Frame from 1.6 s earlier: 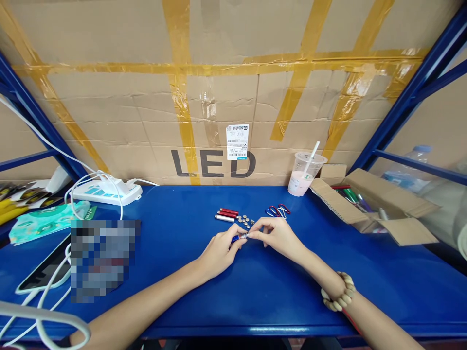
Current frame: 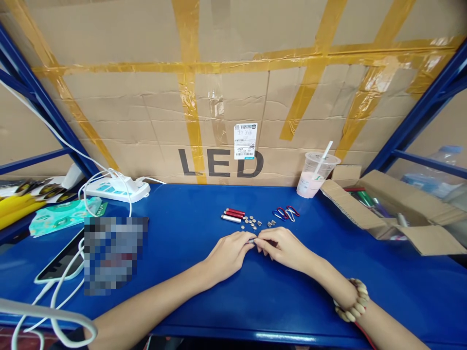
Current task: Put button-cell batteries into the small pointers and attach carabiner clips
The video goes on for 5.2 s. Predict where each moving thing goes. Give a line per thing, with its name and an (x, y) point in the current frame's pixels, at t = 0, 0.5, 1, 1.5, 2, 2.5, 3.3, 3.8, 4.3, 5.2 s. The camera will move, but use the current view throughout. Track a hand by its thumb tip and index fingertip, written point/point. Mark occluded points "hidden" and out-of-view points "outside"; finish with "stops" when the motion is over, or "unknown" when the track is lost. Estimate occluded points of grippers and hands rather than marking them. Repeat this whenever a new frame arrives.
left hand: (252, 243)/(259, 244) (248, 233)/(253, 237) (250, 240)/(252, 246) (250, 245)/(250, 250) (251, 245)/(251, 251) (252, 244)/(257, 246) (250, 243)/(255, 249) (251, 243)/(258, 245) (252, 240)/(261, 244) (249, 236)/(257, 238)
right hand: (254, 239)/(261, 254) (253, 236)/(254, 232) (256, 239)/(254, 241) (253, 243)/(257, 246) (253, 243)/(256, 247) (255, 240)/(259, 241) (256, 242)/(255, 250) (253, 240)/(261, 257) (251, 238)/(258, 253) (250, 234)/(255, 250)

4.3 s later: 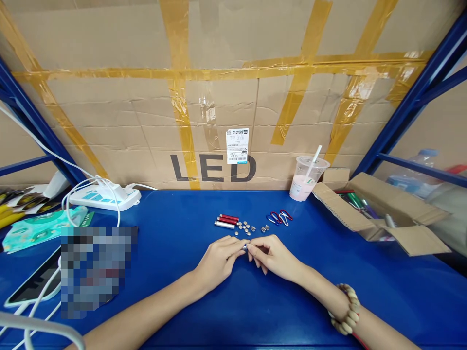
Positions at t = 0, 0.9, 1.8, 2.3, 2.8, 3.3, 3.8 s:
small blue pointer: (244, 247) (241, 243) (235, 239) (238, 237) (240, 239) stops
left hand: (244, 247)/(254, 251) (242, 243)/(250, 245) (238, 239)/(245, 232) (238, 238)/(245, 232) (239, 240)/(246, 242) (242, 242)/(247, 244) (243, 242)/(249, 244)
right hand: (243, 245)/(252, 261) (243, 242)/(248, 257) (244, 238)/(249, 237) (246, 237)/(242, 232) (246, 239)/(244, 236) stops

